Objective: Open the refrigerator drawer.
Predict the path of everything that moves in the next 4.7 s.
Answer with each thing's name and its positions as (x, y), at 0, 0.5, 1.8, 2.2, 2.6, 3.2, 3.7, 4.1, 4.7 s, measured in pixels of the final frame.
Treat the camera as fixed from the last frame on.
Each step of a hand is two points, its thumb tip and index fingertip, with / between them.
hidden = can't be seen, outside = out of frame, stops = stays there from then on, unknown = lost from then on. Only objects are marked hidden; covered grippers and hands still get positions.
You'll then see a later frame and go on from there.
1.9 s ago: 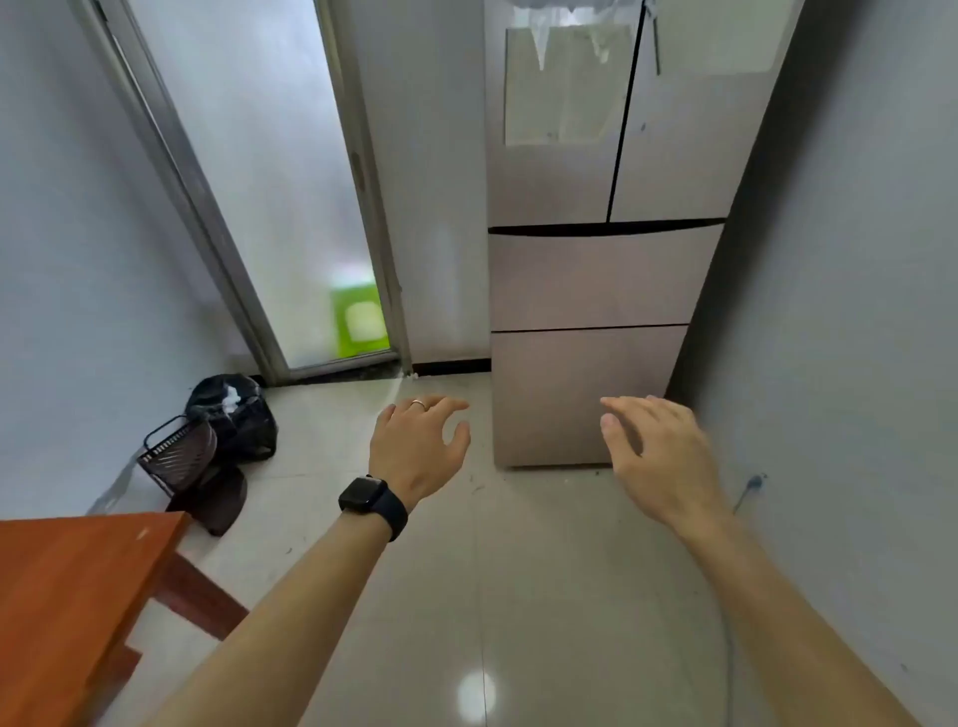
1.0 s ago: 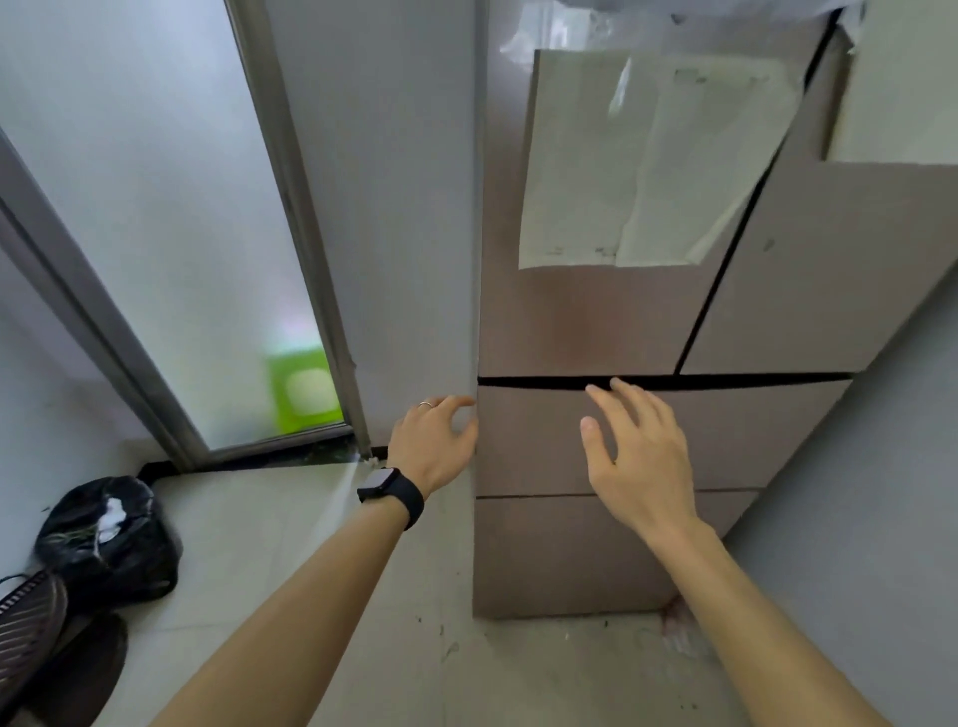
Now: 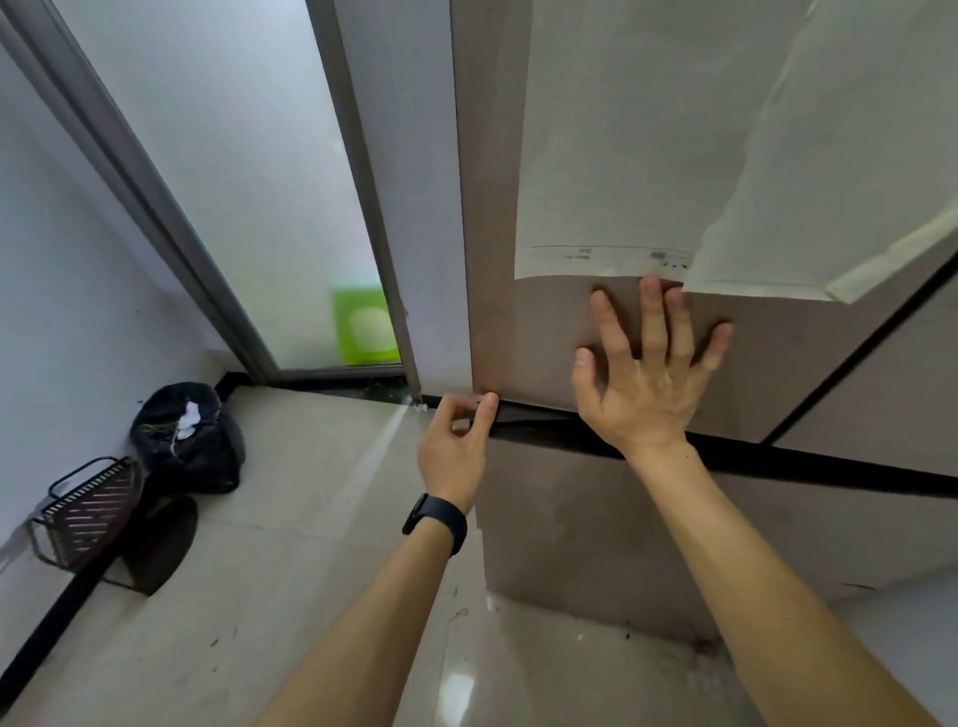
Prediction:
brown refrigerator compartment door with white lining: (726, 540) (697, 554) outside outside outside outside stops
clear plastic refrigerator drawer: hidden (634, 419) (634, 419) (634, 419) (634, 419) (634, 419) (634, 419) (662, 429) (659, 449)
left hand: (491, 393)/(484, 414) (495, 422)/(483, 423) (860, 472)/outside (861, 477)/outside (854, 481)/outside (687, 424)/(770, 366) (678, 404)/(728, 364) (674, 402)/(720, 358) (675, 411)/(727, 370)
right hand: (586, 344)/(607, 287) (577, 454)/(579, 455) outside outside outside (855, 594)/(851, 553) (689, 456)/(683, 446) (688, 441)/(692, 432) (694, 444)/(681, 444)

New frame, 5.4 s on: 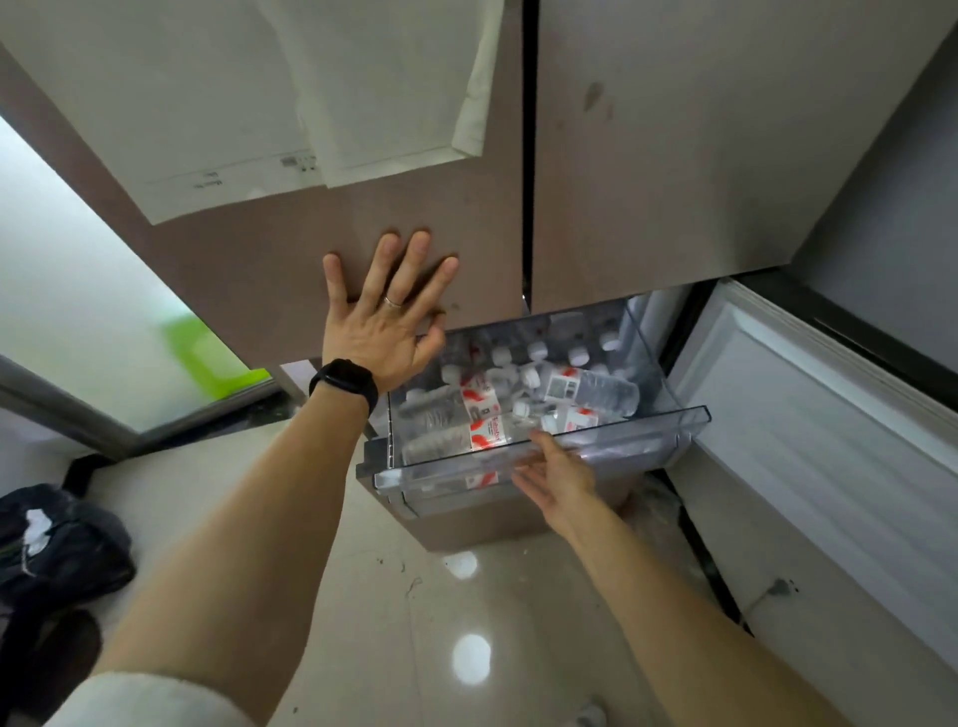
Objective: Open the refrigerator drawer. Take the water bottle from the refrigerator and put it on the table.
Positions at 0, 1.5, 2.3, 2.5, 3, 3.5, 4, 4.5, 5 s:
water bottle with white cap and red label: (449, 405) (464, 430) (435, 401) (417, 420) (405, 428) (413, 422) (202, 617) hidden hidden
water bottle with white cap and red label: (519, 420) (532, 452) (511, 429) (492, 433) (489, 422) (497, 436) (331, 508) hidden hidden
left hand: (441, 313)/(449, 253) (502, 442)/(494, 396) (473, 420)/(431, 381) (461, 423)/(409, 397) (448, 447)/(401, 396) (451, 440)/(408, 396) (265, 595)/(172, 590) unknown
right hand: (525, 435)/(525, 446) (528, 472)/(541, 454) (528, 423)/(529, 396) (489, 417)/(478, 383) (458, 448)/(501, 390) (476, 465)/(492, 411) (329, 544)/(315, 456) unknown

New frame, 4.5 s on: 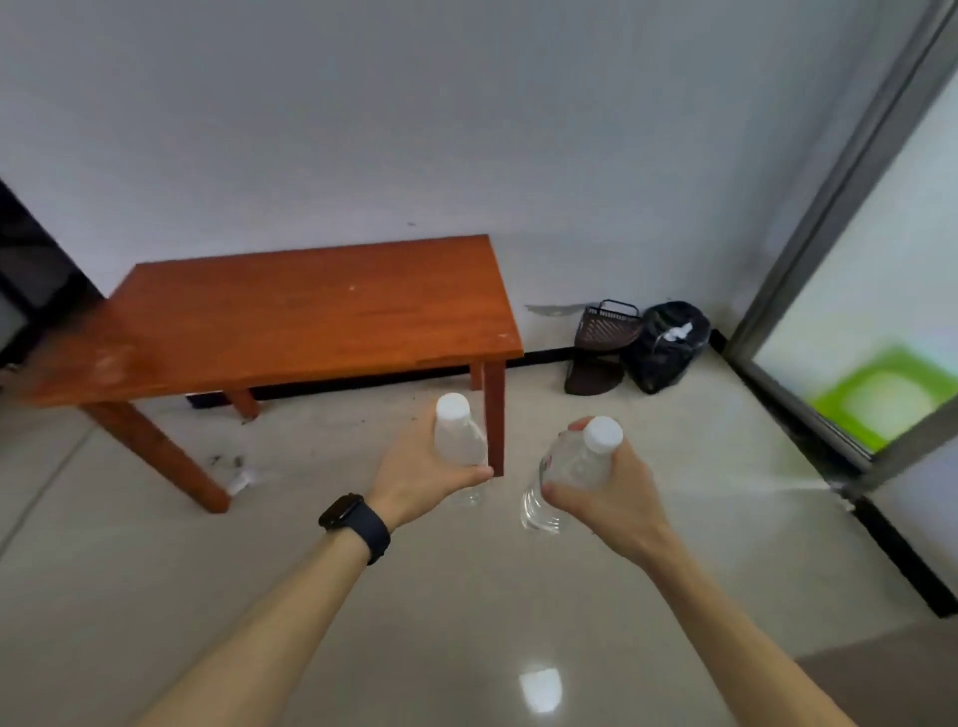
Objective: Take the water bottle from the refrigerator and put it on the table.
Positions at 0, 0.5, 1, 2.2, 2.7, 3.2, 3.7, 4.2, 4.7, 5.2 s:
water bottle with white cap and red label: (463, 447) (174, 417) (138, 321) (162, 233) (166, 230) (168, 231) (163, 228) (164, 230) (164, 230) hidden
water bottle with white cap and red label: (567, 475) (281, 402) (220, 303) (190, 227) (184, 224) (189, 227) (190, 231) (188, 233) (188, 233) hidden
left hand: (496, 468)/(462, 418) (196, 418)/(159, 390) (155, 315)/(133, 298) (166, 229)/(159, 219) (167, 231)/(157, 213) (169, 228)/(158, 217) (164, 234)/(149, 215) (167, 237)/(172, 226) (259, 242)/(275, 240) (434, 342)/(461, 342)
right hand: (548, 490)/(571, 439) (257, 416)/(268, 380) (197, 305)/(212, 284) (173, 226)/(193, 213) (162, 223)/(188, 211) (172, 230)/(191, 215) (175, 234)/(203, 219) (182, 226)/(190, 223) (257, 238)/(267, 241) (425, 364)/(449, 365)

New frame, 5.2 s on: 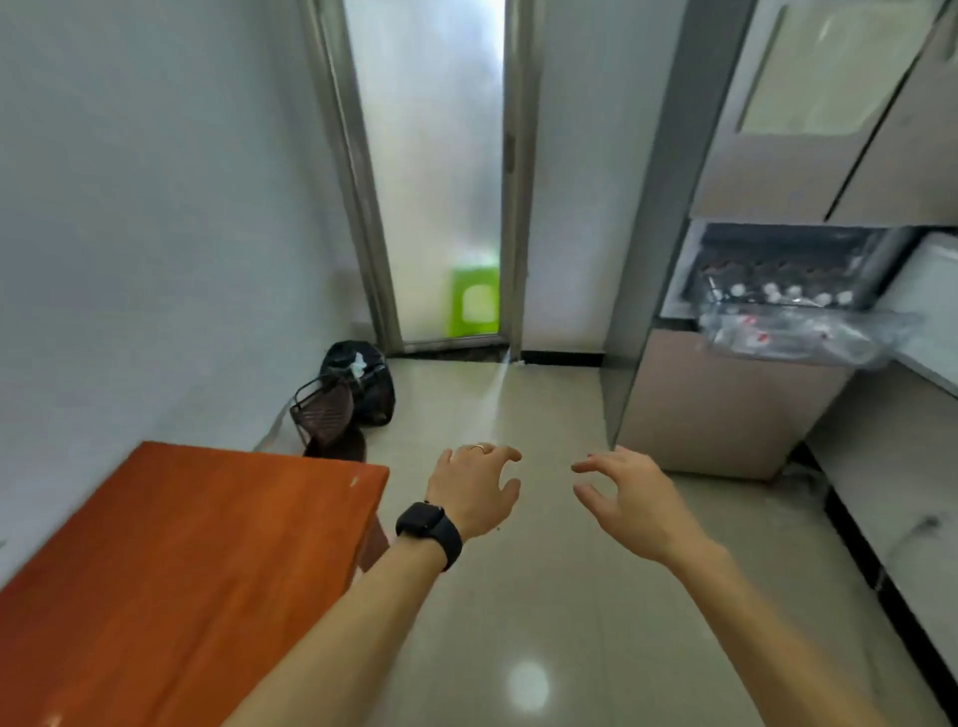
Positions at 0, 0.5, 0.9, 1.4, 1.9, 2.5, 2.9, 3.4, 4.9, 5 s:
water bottle with white cap and red label: hidden hidden (765, 263) (783, 278) (760, 308) (767, 300) (780, 278) (790, 283) (573, 394) (540, 454)
water bottle with white cap and red label: hidden hidden hidden (823, 296) (803, 326) (801, 328) (814, 292) (805, 298) (603, 362) (573, 404)
left hand: (519, 476)/(520, 451) (690, 361)/(693, 350) (753, 294)/(757, 288) (769, 288)/(761, 289) (761, 328)/(731, 327) (775, 320)/(737, 320) (778, 296)/(769, 269) (790, 309)/(780, 283) (584, 388)/(537, 378) (551, 443)/(495, 438)
right hand: (576, 482)/(571, 463) (756, 385)/(754, 375) (815, 301)/(817, 294) (821, 283)/(821, 280) (802, 318)/(795, 307) (798, 319)/(791, 309) (811, 271)/(816, 270) (804, 280)/(810, 278) (627, 365)/(601, 329) (601, 409)/(569, 371)

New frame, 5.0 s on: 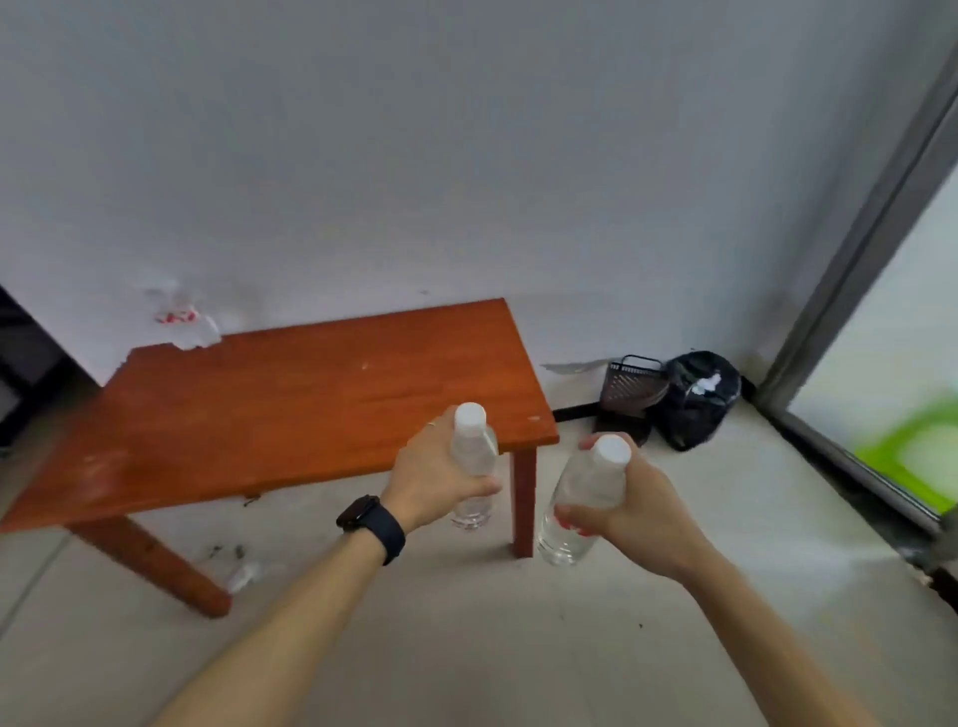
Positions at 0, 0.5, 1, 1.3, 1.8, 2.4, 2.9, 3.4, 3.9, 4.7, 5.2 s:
water bottle with white cap and red label: (473, 465) (217, 435) (114, 401) (119, 361) (171, 313) (202, 296) (199, 297) (192, 289) (175, 286) hidden hidden
water bottle with white cap and red label: (584, 499) (350, 434) (258, 411) (236, 391) (247, 354) (244, 319) (245, 319) (245, 320) (245, 320) (245, 320) hidden
left hand: (506, 481)/(480, 426) (250, 435)/(218, 407) (144, 400)/(116, 381) (138, 366)/(127, 345) (181, 320)/(177, 295) (205, 305)/(195, 285) (203, 300)/(198, 284) (190, 288)/(194, 271) (170, 316)/(178, 309) (310, 439)/(332, 438) (534, 668)/(593, 673)
right hand: (562, 513)/(583, 456) (303, 428)/(317, 388) (206, 393)/(216, 366) (182, 370)/(191, 347) (202, 327)/(213, 314) (211, 298)/(221, 279) (208, 299)/(229, 281) (215, 301)/(235, 280) (203, 305)/(207, 300) (294, 477)/(310, 473) outside

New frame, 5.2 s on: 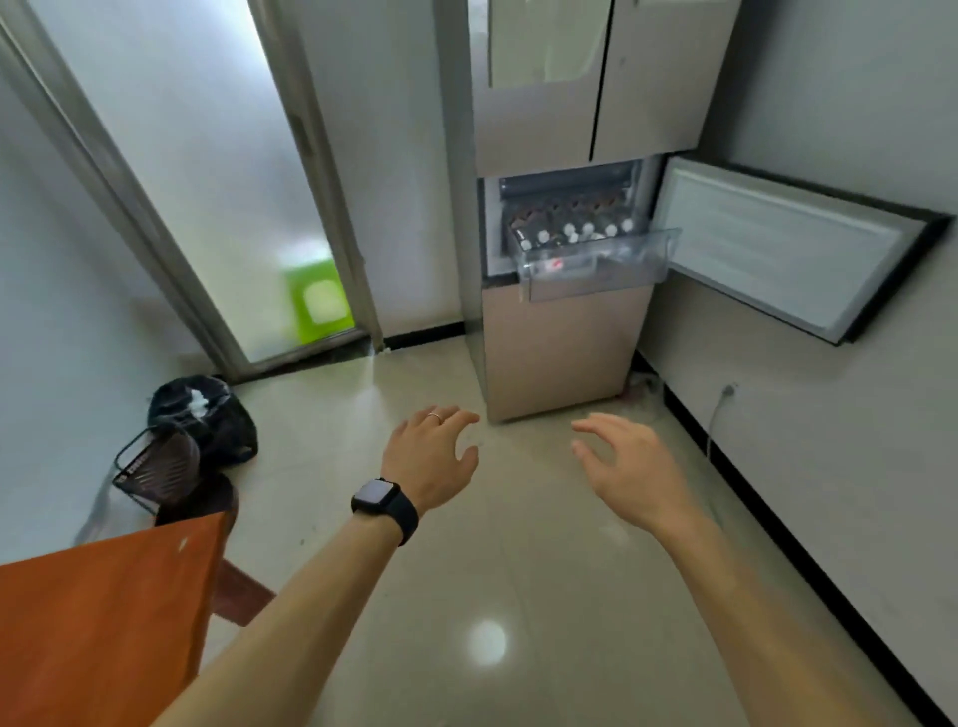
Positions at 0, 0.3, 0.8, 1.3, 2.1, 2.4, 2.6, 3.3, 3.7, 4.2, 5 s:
water bottle with white cap and red label: hidden hidden (574, 206) (579, 227) (574, 249) (578, 223) (583, 213) (585, 222) (587, 214) (567, 161) (481, 424)
water bottle with white cap and red label: hidden hidden (615, 185) (614, 197) (613, 221) (616, 207) (615, 204) (615, 207) (616, 203) (609, 159) (488, 350)
left hand: (475, 444)/(476, 410) (537, 313)/(537, 287) (565, 229)/(565, 214) (569, 231)/(556, 228) (554, 264)/(545, 255) (573, 236)/(566, 224) (583, 230)/(589, 210) (599, 237)/(576, 227) (603, 225)/(580, 215) (577, 168)/(554, 157) (471, 409)/(412, 423)
right hand: (575, 445)/(572, 428) (622, 320)/(618, 307) (624, 225)/(621, 217) (614, 213)/(610, 209) (592, 244)/(592, 228) (604, 219)/(615, 213) (602, 219)/(612, 208) (606, 231)/(605, 219) (599, 219)/(603, 216) (598, 167)/(599, 161) (481, 377)/(455, 354)

